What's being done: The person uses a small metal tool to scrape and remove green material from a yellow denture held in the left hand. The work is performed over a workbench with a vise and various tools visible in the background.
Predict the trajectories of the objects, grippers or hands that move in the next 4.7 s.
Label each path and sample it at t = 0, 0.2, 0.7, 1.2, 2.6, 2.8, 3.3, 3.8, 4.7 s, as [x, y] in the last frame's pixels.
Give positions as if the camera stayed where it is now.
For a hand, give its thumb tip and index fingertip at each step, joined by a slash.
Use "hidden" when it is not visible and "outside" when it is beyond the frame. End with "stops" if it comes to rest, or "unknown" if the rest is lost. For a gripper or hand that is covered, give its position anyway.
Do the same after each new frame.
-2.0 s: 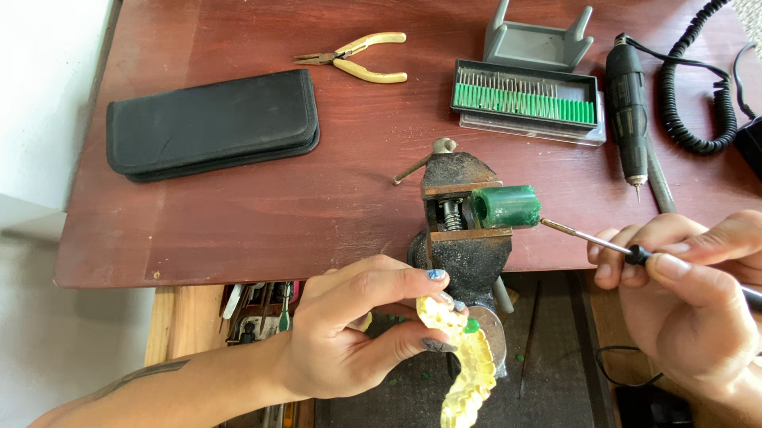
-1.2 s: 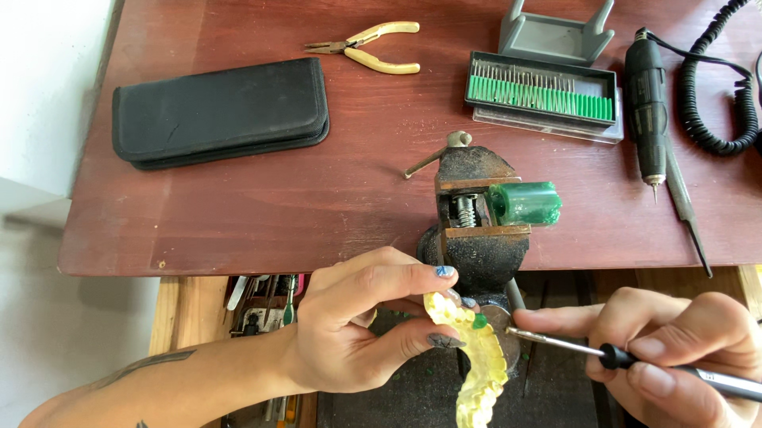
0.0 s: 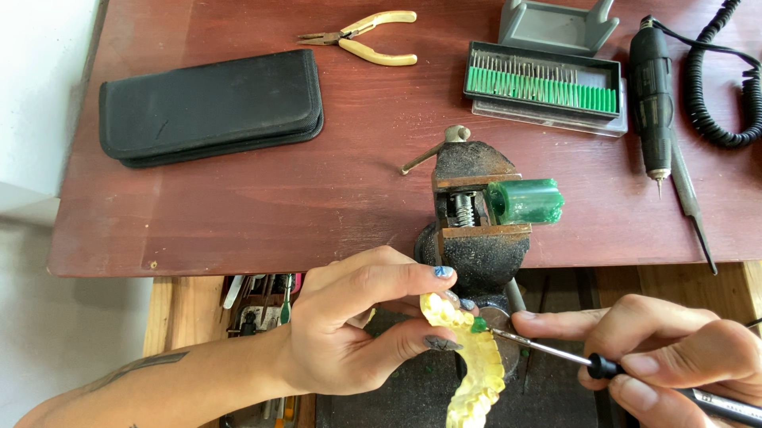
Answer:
metal wax tool with black handle: [600, 366] [599, 365] [606, 363] [603, 362] [603, 360] [622, 352] [674, 264] [663, 256] [664, 256]
right hand: [630, 385]/[641, 378] [629, 379]/[644, 375] [634, 374]/[650, 376] [631, 375]/[647, 377] [632, 372]/[644, 373] [639, 370]/[645, 359] [709, 274]/[713, 275] [698, 271]/[710, 265] [694, 269]/[684, 286]

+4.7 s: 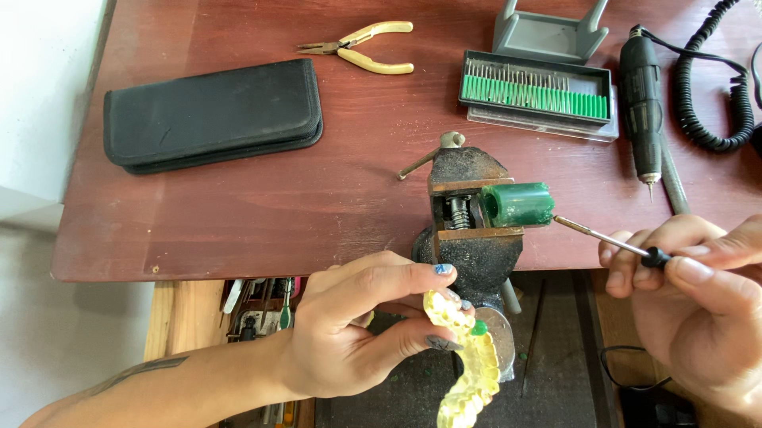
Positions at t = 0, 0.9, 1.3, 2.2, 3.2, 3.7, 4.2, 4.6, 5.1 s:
metal wax tool with black handle: [654, 257] [653, 257] [655, 257] [653, 258] [654, 256] [653, 256] [655, 259] [656, 258] [663, 329]
right hand: [683, 269]/[673, 286] [681, 269]/[682, 282] [686, 270]/[687, 279] [681, 268]/[659, 297] [684, 269]/[683, 276] [682, 268]/[659, 294] [683, 270]/[687, 274] [687, 272]/[693, 272] [701, 343]/[711, 329]

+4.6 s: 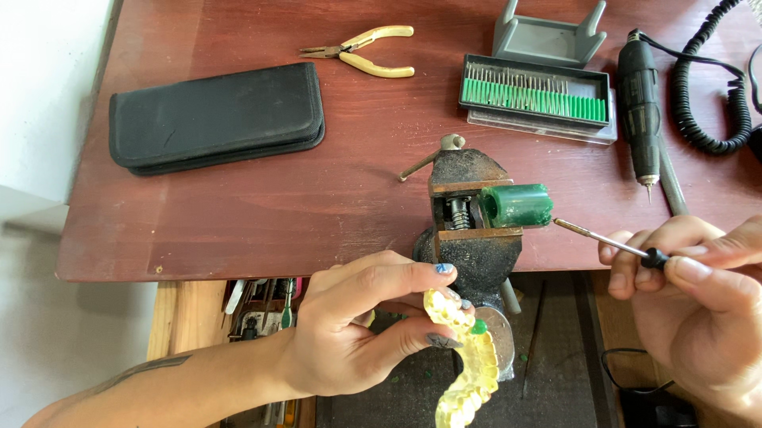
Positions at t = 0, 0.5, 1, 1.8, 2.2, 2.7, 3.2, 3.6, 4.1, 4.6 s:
metal wax tool with black handle: [654, 258] [660, 328] [609, 366] [591, 372] stops
left hand: [437, 330]/[444, 275] [439, 327]/[442, 273] [437, 337]/[434, 287] [442, 343]/[434, 295] [438, 341]/[434, 293] [440, 341]/[432, 293] [442, 341]/[434, 293] [442, 344]/[434, 293] stops
right hand: [684, 272]/[690, 272] [698, 342]/[706, 327] [654, 385]/[657, 365] [625, 386]/[632, 381] [620, 387]/[624, 379] [617, 383]/[624, 376] [626, 382]/[633, 376] [617, 383]/[622, 373] [621, 388]/[627, 377] [622, 391]/[629, 381]

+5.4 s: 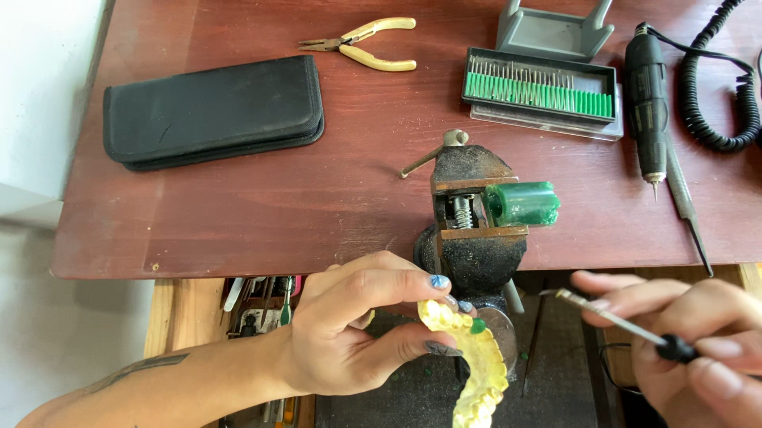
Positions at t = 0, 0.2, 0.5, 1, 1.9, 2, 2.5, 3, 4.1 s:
metal wax tool with black handle: [674, 348] [692, 300] [671, 271] [661, 265] [660, 266] [660, 263] [662, 265] [660, 266] [618, 352]
right hand: [694, 368]/[694, 364] [731, 318]/[716, 303] [707, 288]/[710, 276] [693, 285]/[699, 273] [694, 282]/[698, 276] [691, 279]/[695, 279] [696, 284]/[701, 278] [691, 279]/[684, 286] [658, 380]/[677, 355]

